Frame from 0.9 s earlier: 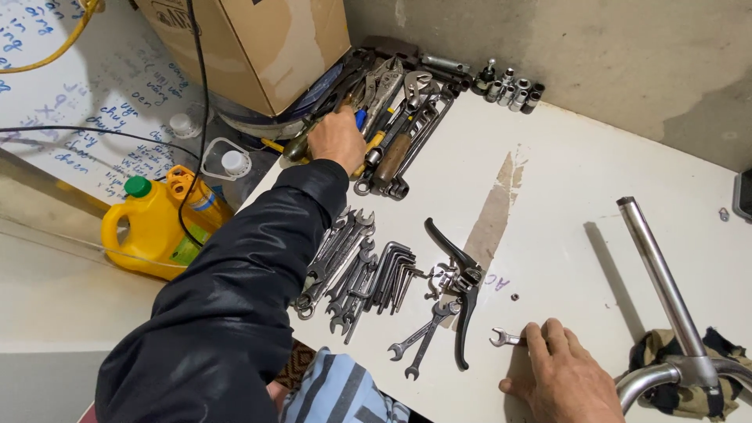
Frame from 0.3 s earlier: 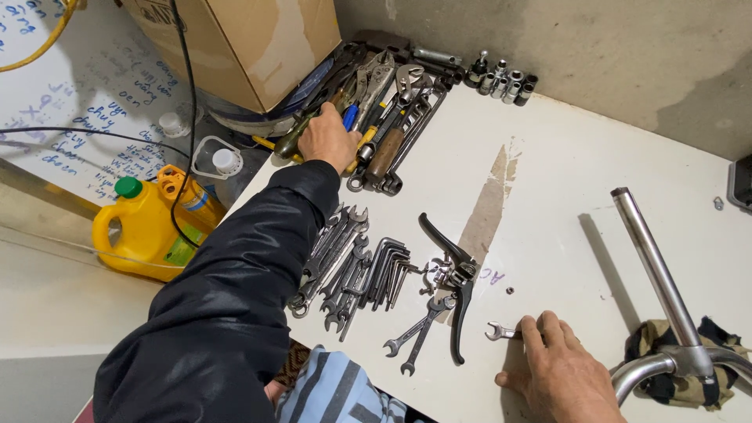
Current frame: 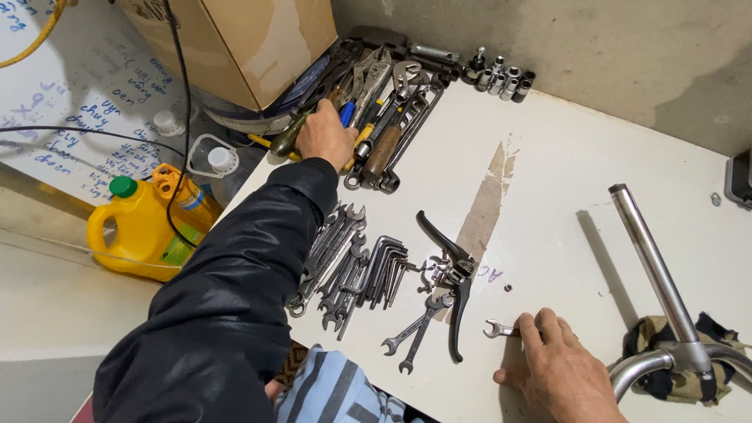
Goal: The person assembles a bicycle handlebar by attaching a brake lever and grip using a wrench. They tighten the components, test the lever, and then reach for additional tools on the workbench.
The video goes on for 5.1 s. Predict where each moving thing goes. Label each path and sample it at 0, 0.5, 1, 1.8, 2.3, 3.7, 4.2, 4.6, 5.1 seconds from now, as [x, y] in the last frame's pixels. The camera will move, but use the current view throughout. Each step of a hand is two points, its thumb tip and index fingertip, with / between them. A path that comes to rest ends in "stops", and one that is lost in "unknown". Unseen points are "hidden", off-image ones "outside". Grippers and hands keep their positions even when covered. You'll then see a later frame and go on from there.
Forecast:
blue-handled screwdriver: [348, 109] [348, 109] [349, 110] [341, 96] [353, 141] [379, 130] stops
left hand: [354, 131]/[331, 118] [350, 130]/[333, 116] [353, 130]/[331, 117] [335, 102]/[331, 113] [344, 149]/[338, 153] [381, 134]/[361, 136] [362, 122]/[339, 110] [352, 99]/[335, 91] [330, 96]/[319, 99]

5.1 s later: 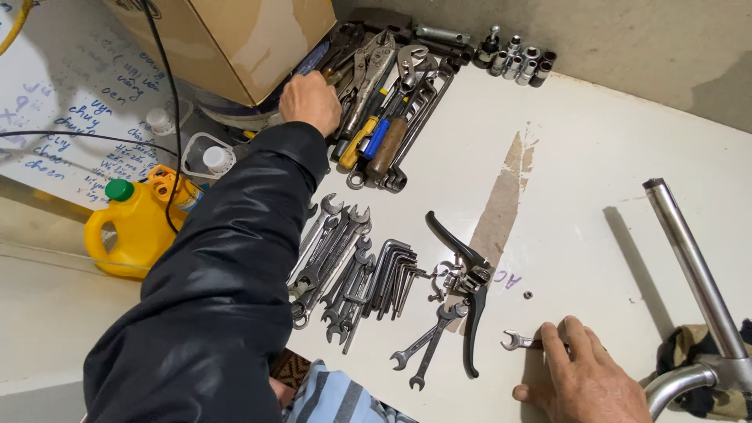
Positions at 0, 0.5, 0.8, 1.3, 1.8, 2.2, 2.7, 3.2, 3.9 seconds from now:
silver locking pliers: [372, 71] [372, 71] [372, 71] [372, 71] [372, 71] [372, 71] [373, 64] [373, 60] [331, 43]
left hand: [330, 87]/[318, 91] [332, 93]/[324, 82] [382, 114]/[370, 120] [386, 131]/[369, 123] [376, 100]/[369, 121] [367, 100]/[338, 98] [373, 103]/[345, 91] [376, 92]/[351, 94] [335, 70]/[314, 83]
right hand: [517, 393]/[546, 339] [518, 394]/[545, 341] [518, 392]/[545, 339] [516, 391]/[544, 340] [517, 390]/[545, 340] [519, 389]/[546, 340] [515, 388]/[546, 324] [547, 353]/[547, 333] [557, 372]/[549, 327]

